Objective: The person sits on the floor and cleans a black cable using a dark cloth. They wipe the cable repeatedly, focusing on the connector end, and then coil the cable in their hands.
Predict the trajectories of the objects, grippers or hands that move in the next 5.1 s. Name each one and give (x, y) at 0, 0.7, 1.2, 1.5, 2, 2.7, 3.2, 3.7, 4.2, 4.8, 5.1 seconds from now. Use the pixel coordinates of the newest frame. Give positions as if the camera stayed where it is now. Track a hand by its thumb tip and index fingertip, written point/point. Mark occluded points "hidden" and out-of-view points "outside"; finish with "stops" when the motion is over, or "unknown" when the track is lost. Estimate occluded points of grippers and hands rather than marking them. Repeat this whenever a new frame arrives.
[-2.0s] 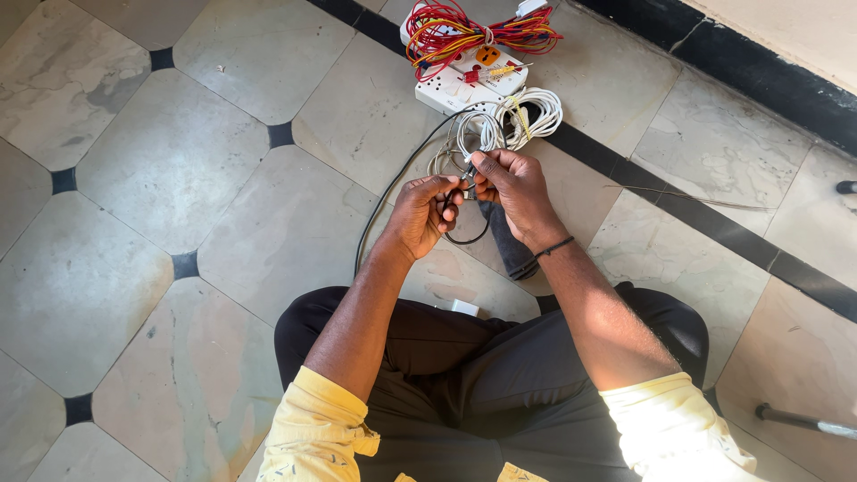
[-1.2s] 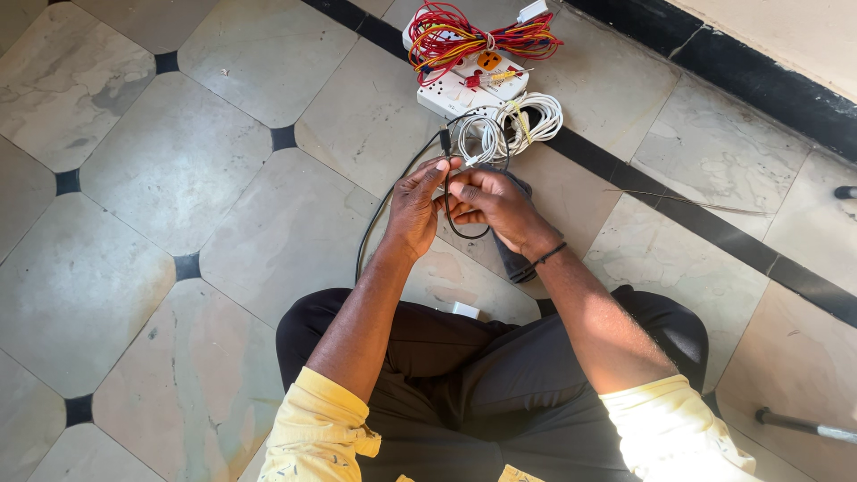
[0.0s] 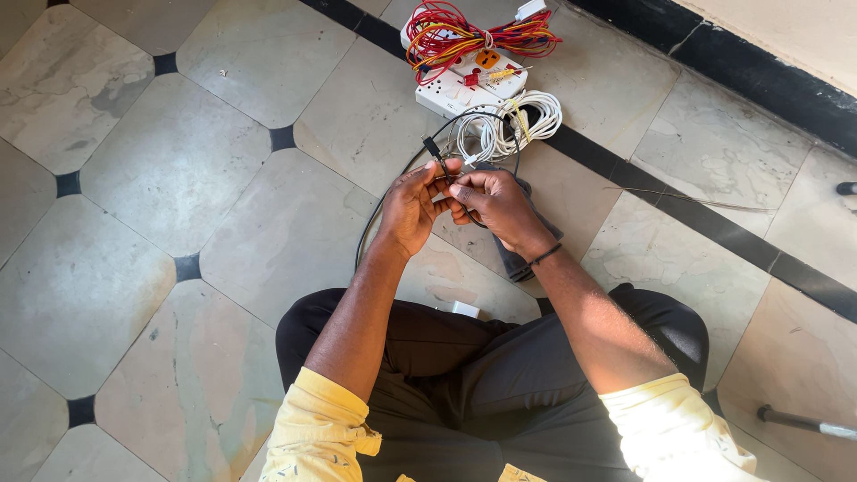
black cable: (451, 187) (450, 188) (450, 190) (450, 190) (450, 186) (447, 188) (445, 186) (447, 185) (459, 187) (489, 156) (528, 159)
left hand: (431, 163)/(455, 165) (439, 171)/(451, 170) (443, 173)/(451, 174) (444, 175)/(452, 177) (431, 168)/(442, 170) (433, 164)/(441, 168) (428, 162)/(438, 169) (425, 159)/(440, 168) (458, 216)/(465, 176) (442, 190)/(431, 223) (426, 218)/(435, 248)
right hand: (454, 186)/(449, 197) (455, 190)/(445, 199) (449, 199)/(449, 207) (448, 203)/(452, 206) (449, 195)/(448, 199) (452, 191)/(447, 202) (448, 194)/(446, 204) (449, 194)/(445, 201) (464, 201)/(459, 188) (572, 146)/(567, 138) (629, 117)/(617, 122)

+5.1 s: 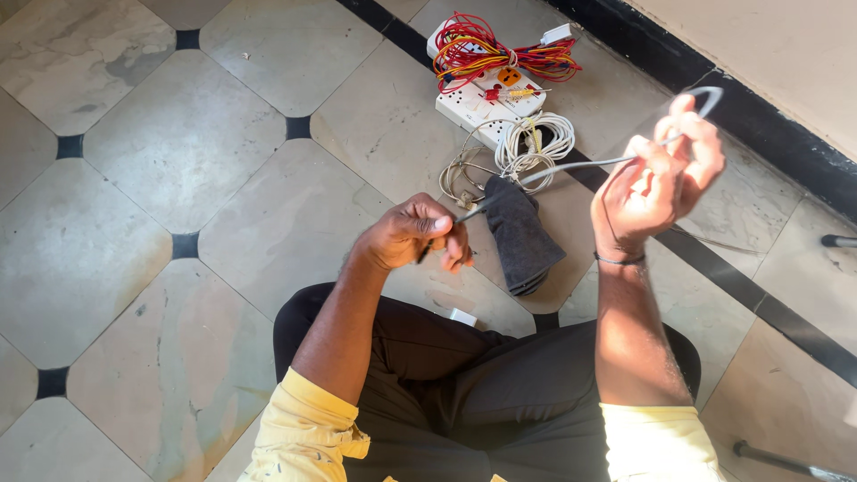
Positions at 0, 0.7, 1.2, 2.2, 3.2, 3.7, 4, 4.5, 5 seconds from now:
black cable: (549, 173) (483, 208) (476, 201) (425, 191) (466, 205) (399, 172) (404, 182) (462, 209) (444, 177)
left hand: (445, 221)/(451, 251) (423, 155)/(439, 165) (466, 196)/(473, 219) (420, 150)/(433, 154) (446, 180)/(433, 215) (336, 138)/(365, 149) (390, 140)/(405, 149) (466, 192)/(462, 231) (411, 152)/(427, 176)
right hand: (645, 142)/(635, 145) (461, 224)/(457, 221) (490, 192)/(479, 185) (453, 252)/(435, 202) (491, 178)/(492, 166) (455, 226)/(444, 208) (459, 223)/(449, 211) (493, 187)/(489, 179) (495, 180)/(500, 171)

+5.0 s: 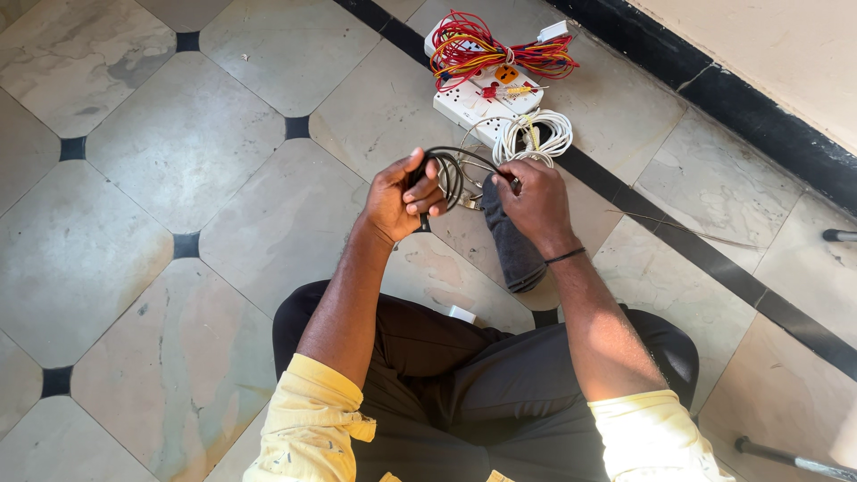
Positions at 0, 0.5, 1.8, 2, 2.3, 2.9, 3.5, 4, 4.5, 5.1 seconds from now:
left hand: (412, 148)/(428, 172) (394, 137)/(426, 154) (438, 157)/(453, 152) (452, 164)/(473, 173) (446, 162)/(473, 174) (455, 180)/(471, 176) (458, 179)/(470, 180) (456, 180)/(473, 176) (465, 176)/(476, 178) (469, 182)/(477, 178)
right hand: (495, 179)/(500, 171) (483, 187)/(485, 180) (439, 221)/(443, 207) (453, 202)/(457, 200) (458, 196)/(460, 197) (465, 192)/(468, 192) (468, 189)/(474, 193) (473, 186)/(478, 184) (477, 182)/(476, 177) (487, 181)/(487, 176)

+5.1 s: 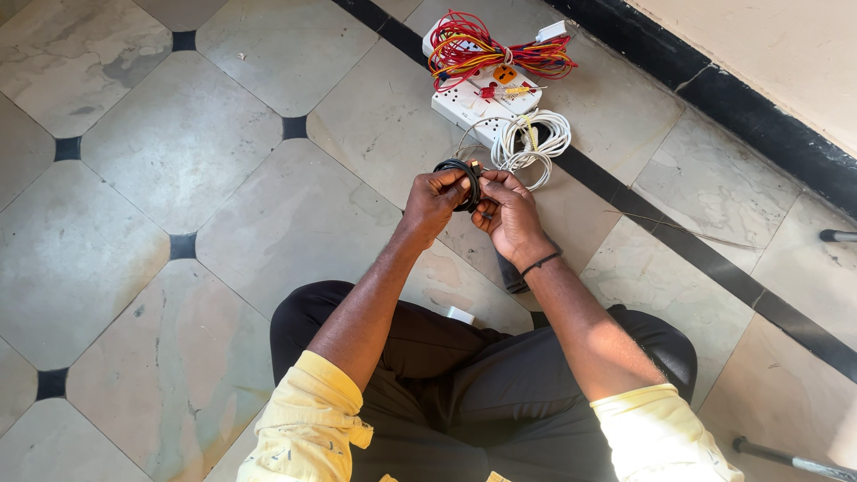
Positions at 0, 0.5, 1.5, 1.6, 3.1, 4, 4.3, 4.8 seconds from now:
black cable: (457, 183) (454, 185) (453, 179) (453, 179) (463, 184) (483, 172) stops
left hand: (469, 183)/(476, 178) (466, 182)/(473, 183) (464, 186)/(463, 180) (465, 187)/(464, 179) (440, 165)/(454, 170) (450, 163)/(470, 174) (473, 193)/(475, 176) (470, 186)/(474, 171)
right hand: (487, 182)/(487, 176) (466, 200)/(472, 181) (470, 193)/(464, 190) (471, 193)/(465, 191) (472, 191)/(478, 155) (492, 177)/(496, 152) (495, 174)/(502, 146) (501, 168)/(507, 150)

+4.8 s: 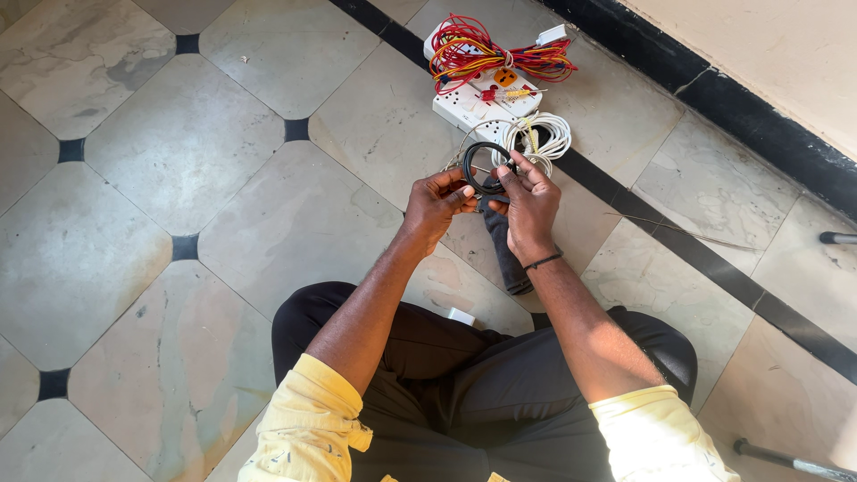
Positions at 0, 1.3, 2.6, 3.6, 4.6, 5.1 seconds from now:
black cable: (487, 169) (469, 162) (470, 167) (462, 187) (480, 173) (477, 177)
left hand: (471, 187)/(475, 172) (463, 179)/(462, 161) (446, 160)/(453, 174) (447, 181)/(449, 159) (462, 171)/(468, 182) (457, 165)/(469, 179)
right hand: (501, 169)/(508, 152) (490, 175)/(489, 163) (492, 179)/(492, 174) (473, 195)/(471, 161) (491, 179)/(497, 154) (485, 185)/(495, 165)

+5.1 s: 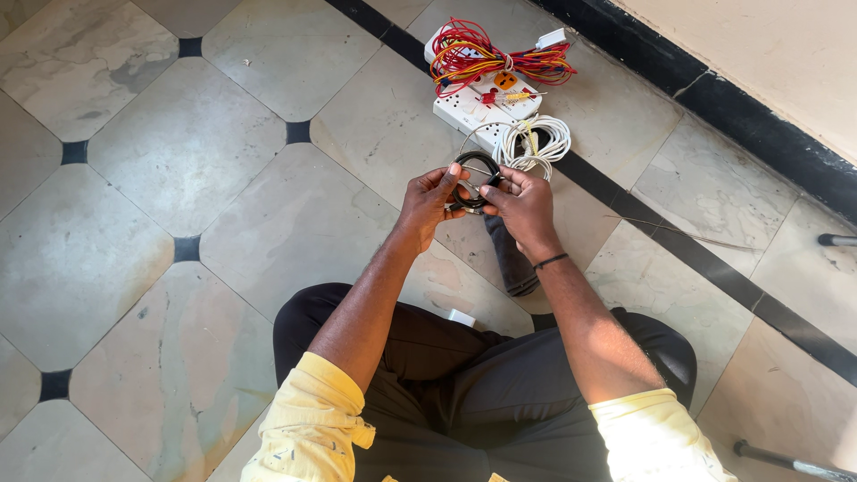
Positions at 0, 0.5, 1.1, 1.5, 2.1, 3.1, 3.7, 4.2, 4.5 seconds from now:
black cable: (475, 179) (480, 173) (472, 182) (466, 182) (464, 179) (469, 163) (457, 167) (464, 185) (462, 184)
left hand: (456, 167)/(467, 181) (466, 178)/(474, 191) (457, 172)/(462, 193) (448, 166)/(456, 191) (444, 160)/(453, 189) (465, 180)/(470, 172) (436, 169)/(449, 162) (445, 180)/(461, 172) (443, 178)/(458, 171)
right hand: (484, 186)/(494, 167) (491, 182)/(497, 165) (489, 183)/(486, 163) (481, 185)/(479, 189) (480, 182)/(479, 184) (479, 181)/(479, 187) (486, 169)/(494, 159) (490, 176)/(483, 158) (488, 178)/(486, 158)

